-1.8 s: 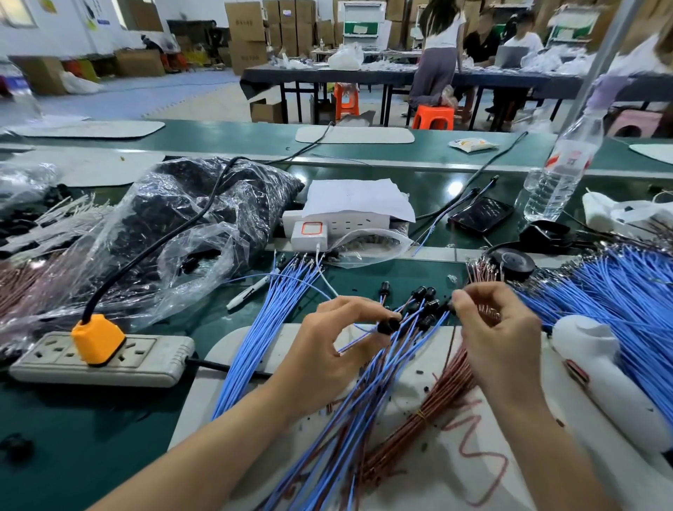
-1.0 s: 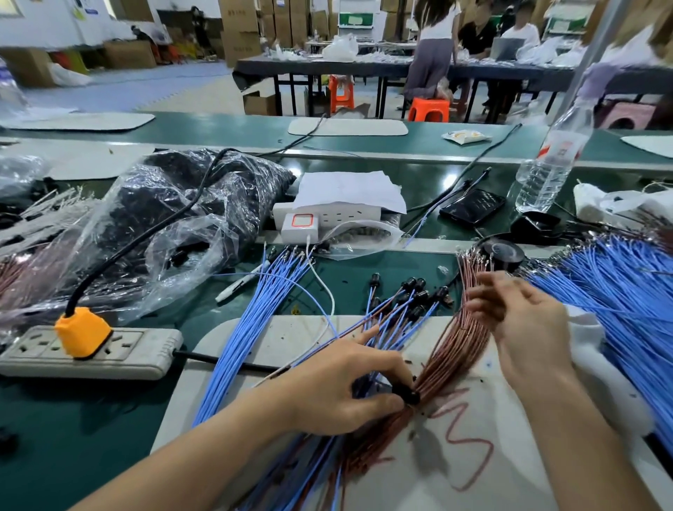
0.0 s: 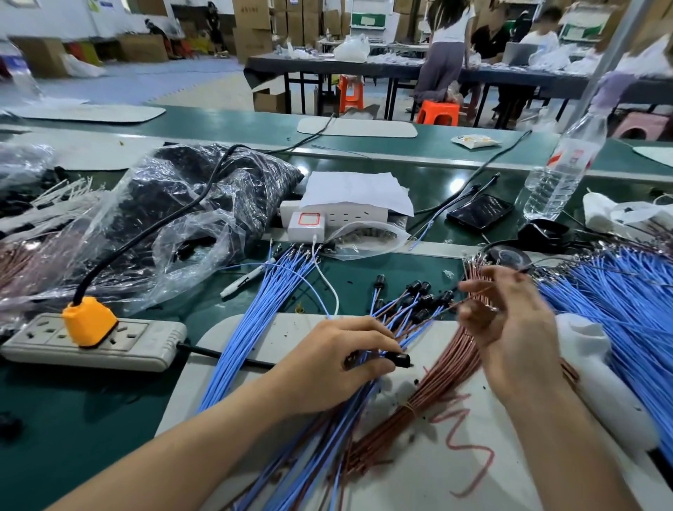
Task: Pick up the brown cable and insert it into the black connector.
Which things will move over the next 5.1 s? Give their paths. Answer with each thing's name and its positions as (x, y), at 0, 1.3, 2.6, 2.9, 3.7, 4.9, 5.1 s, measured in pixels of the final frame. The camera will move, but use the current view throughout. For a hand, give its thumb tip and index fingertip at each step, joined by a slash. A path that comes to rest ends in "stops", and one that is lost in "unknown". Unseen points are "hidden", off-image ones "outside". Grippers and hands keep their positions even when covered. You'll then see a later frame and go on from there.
black connector: (397, 359) (382, 325) (367, 306) (362, 300) (349, 284) (382, 324) (383, 327)
brown cable: (482, 303) (506, 306) (488, 328) (340, 413) (370, 375) (377, 418) (380, 418)
blue cable: (318, 297) (319, 281) (290, 296) (286, 299) (275, 305) (305, 301) (305, 301)
left hand: (395, 354)/(403, 343) (372, 327)/(390, 313) (371, 324)/(370, 304) (286, 258)/(292, 259) (356, 304)/(360, 273) (386, 333)/(391, 311) (387, 333)/(391, 314)
right hand: (494, 269)/(482, 273) (443, 286)/(421, 296) (368, 333)/(376, 310) (377, 483)/(372, 479) (364, 400)/(379, 402) (376, 336)/(374, 334) (381, 339)/(376, 336)

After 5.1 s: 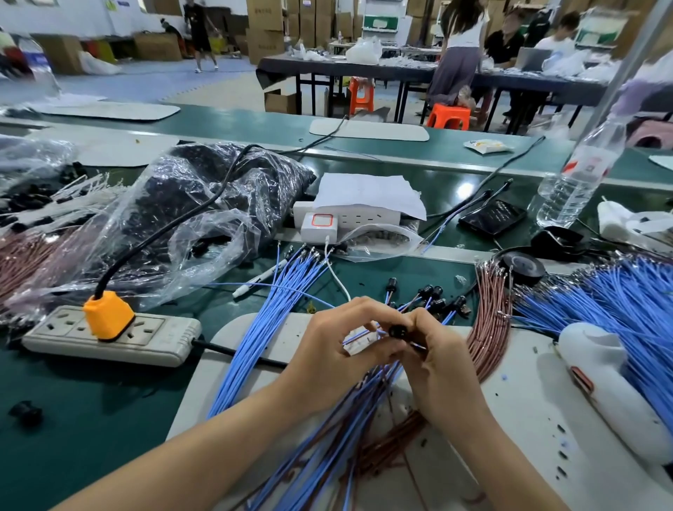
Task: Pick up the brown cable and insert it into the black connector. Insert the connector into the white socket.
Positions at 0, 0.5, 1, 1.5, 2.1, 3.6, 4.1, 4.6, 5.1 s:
black connector: (397, 331) (395, 324) (399, 335) (399, 330) (336, 267) (385, 309) (386, 311) (384, 324) (387, 330)
brown cable: (393, 421) (402, 422) (401, 419) (388, 418) (375, 361) (398, 386) (402, 384) hidden hidden
blue cable: (321, 301) (322, 301) (331, 296) (322, 300) (277, 264) (326, 285) (324, 288) (295, 306) (295, 316)
small white socket: hidden hidden hidden hidden hidden (404, 296) (400, 306) (400, 317) (399, 328)
left hand: (401, 337)/(406, 317) (396, 332)/(406, 312) (397, 332)/(403, 317) (395, 331)/(400, 315) (340, 273)/(345, 263) (388, 316)/(396, 301) (389, 318)/(397, 299) (395, 327)/(397, 310) (396, 336)/(396, 318)
right hand: (394, 342)/(390, 339) (383, 343)/(387, 324) (384, 336)/(387, 337) (385, 340)/(373, 332) (380, 236)/(368, 231) (414, 296)/(406, 287) (408, 306)/(402, 299) (400, 307)/(399, 319) (397, 309)/(404, 337)

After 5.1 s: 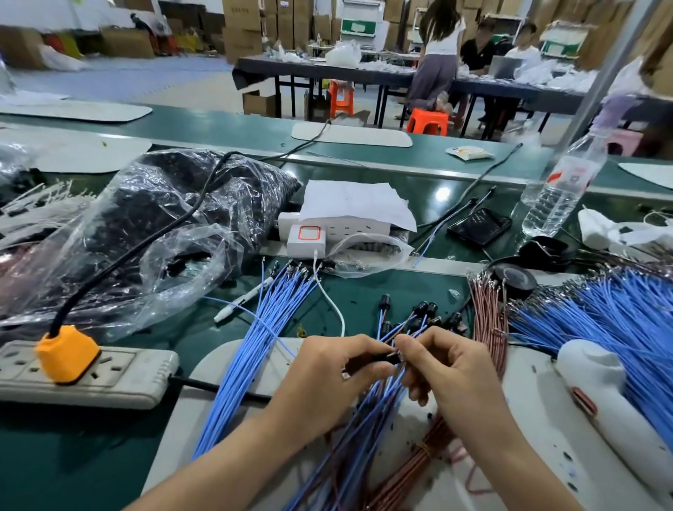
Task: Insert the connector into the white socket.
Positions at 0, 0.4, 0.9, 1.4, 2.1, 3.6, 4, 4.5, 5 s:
black connector: (385, 358) (389, 354) (387, 353) (388, 347) (384, 344) (391, 366) (396, 365) (393, 368) (401, 362)
blue cable: (284, 346) (283, 345) (283, 344) (281, 341) (308, 324) (289, 340) (289, 341) (290, 343) (281, 347)
small white socket: (399, 356) (401, 352) (404, 346) (407, 339) (400, 342) hidden (404, 363) hidden hidden
left hand: (395, 365)/(394, 344) (390, 360)/(393, 349) (386, 355)/(394, 351) (388, 354)/(394, 349) (385, 353)/(395, 334) (395, 370)/(391, 371) (398, 372)/(391, 372) (392, 370)/(388, 374) (408, 373)/(408, 346)
right hand: (395, 335)/(404, 365) (398, 341)/(395, 351) (394, 361)/(387, 353) (418, 347)/(409, 335) (405, 345)/(401, 336) (398, 370)/(382, 359) (405, 372)/(408, 372) (402, 373)/(407, 379) (413, 358)/(409, 346)

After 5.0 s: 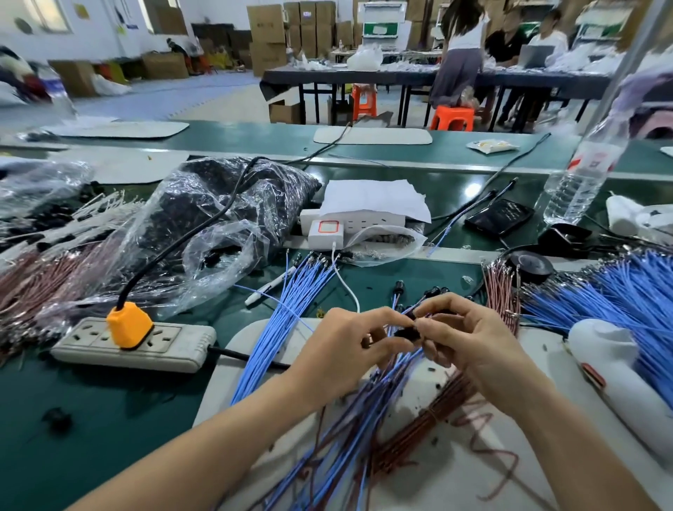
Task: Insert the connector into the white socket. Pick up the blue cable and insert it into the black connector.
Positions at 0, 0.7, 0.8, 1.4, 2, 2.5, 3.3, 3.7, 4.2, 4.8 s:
blue cable: hidden hidden hidden (296, 303) (365, 288) (381, 269) (460, 307) (481, 309) (490, 297) (492, 292)
black connector: hidden hidden hidden hidden hidden hidden hidden (335, 256) (360, 315) (362, 302)
left hand: (414, 342)/(414, 320) (377, 353)/(364, 343) (378, 355)/(363, 347) (295, 309)/(284, 299) (333, 306)/(328, 308) (308, 344)/(315, 313) (221, 254)/(224, 257) (331, 260)/(344, 254) (376, 313)/(381, 315) (378, 310)/(378, 291)
right hand: (417, 328)/(415, 320) (410, 319)/(397, 294) (402, 323)/(390, 304) (403, 327)/(396, 305) (386, 321)/(380, 307) (384, 249)/(364, 262) (511, 270)/(467, 277) (516, 276)/(464, 289) (488, 281)/(480, 281) (477, 284)/(459, 279)

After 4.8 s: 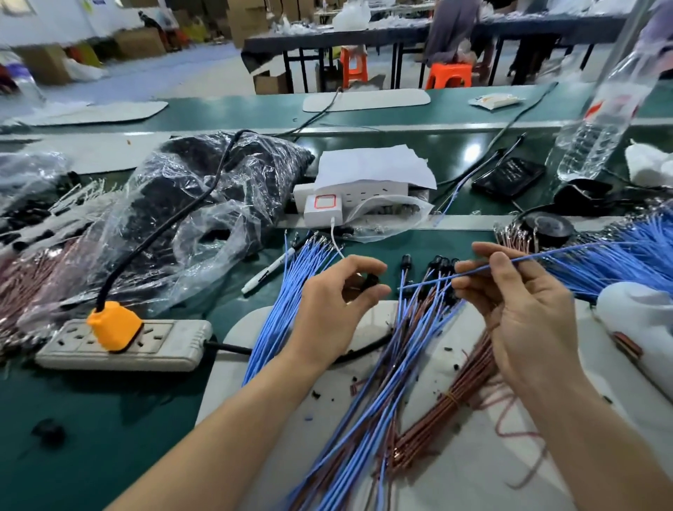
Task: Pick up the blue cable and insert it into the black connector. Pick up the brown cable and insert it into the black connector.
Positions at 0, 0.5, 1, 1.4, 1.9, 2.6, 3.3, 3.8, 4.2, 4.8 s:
blue cable: (515, 260) (503, 262) (498, 285) (500, 306) (499, 346) (505, 284) (325, 283) (328, 281) (329, 281) (336, 263)
black connector: (369, 281) (371, 275) (381, 280) (382, 284) (400, 298) (448, 277) (426, 287) (416, 291) (415, 295) (414, 285)
left hand: (387, 289)/(386, 268) (388, 284)/(394, 259) (391, 290)/(398, 261) (393, 293)/(401, 267) (408, 304)/(405, 285) (350, 280)/(380, 275) (408, 285)/(413, 277) (397, 290)/(402, 280) (398, 295)/(407, 284) (416, 296)/(415, 255)
right hand: (497, 253)/(477, 248) (477, 259)/(464, 229) (464, 271)/(453, 232) (459, 273)/(443, 237) (418, 287)/(396, 269) (451, 271)/(463, 268) (422, 287)/(428, 273) (407, 299)/(416, 280) (408, 303)/(412, 283) (408, 296)/(418, 270)

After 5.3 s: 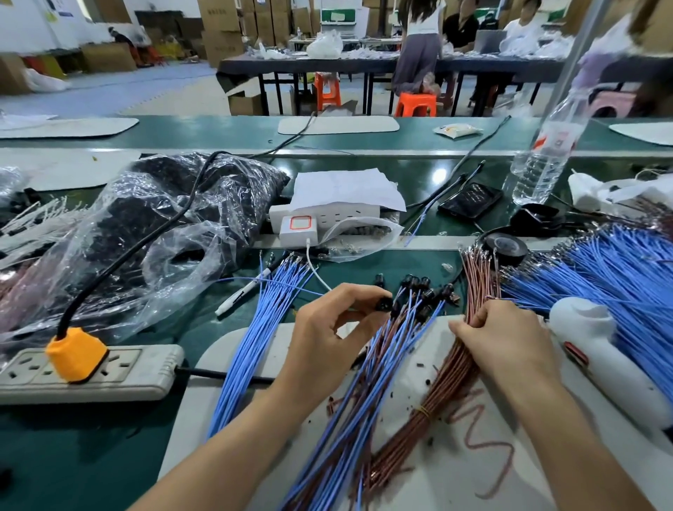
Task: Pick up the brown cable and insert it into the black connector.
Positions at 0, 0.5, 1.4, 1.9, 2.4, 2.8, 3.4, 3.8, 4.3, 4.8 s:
blue cable: (309, 292) (312, 292) (334, 317) (336, 319) (309, 312) (311, 310) (304, 309) (296, 311) (297, 317) (294, 320)
black connector: (384, 305) (382, 305) (431, 392) (430, 399) (395, 320) (385, 315) (386, 317) (382, 315) (391, 326) (388, 317)
brown cable: hidden (480, 337) (462, 337) (487, 310) (492, 289) (519, 292) (510, 293) (512, 292) (497, 297) (489, 275)
left hand: (382, 316)/(388, 296) (384, 313)/(390, 295) (432, 387)/(439, 376) (431, 394)/(439, 385) (390, 325)/(399, 315) (378, 318)/(393, 311) (385, 322)/(398, 310) (379, 320)/(394, 306) (391, 329)/(403, 313) (385, 317)/(395, 309)
right hand: (451, 315)/(473, 333) (464, 309)/(480, 322) (454, 304)/(451, 313) (541, 253)/(519, 255) (568, 240)/(527, 259) (604, 235)/(562, 261) (598, 238)/(549, 264) (606, 241)/(556, 263) (571, 239)/(525, 265) (455, 275)/(442, 271)

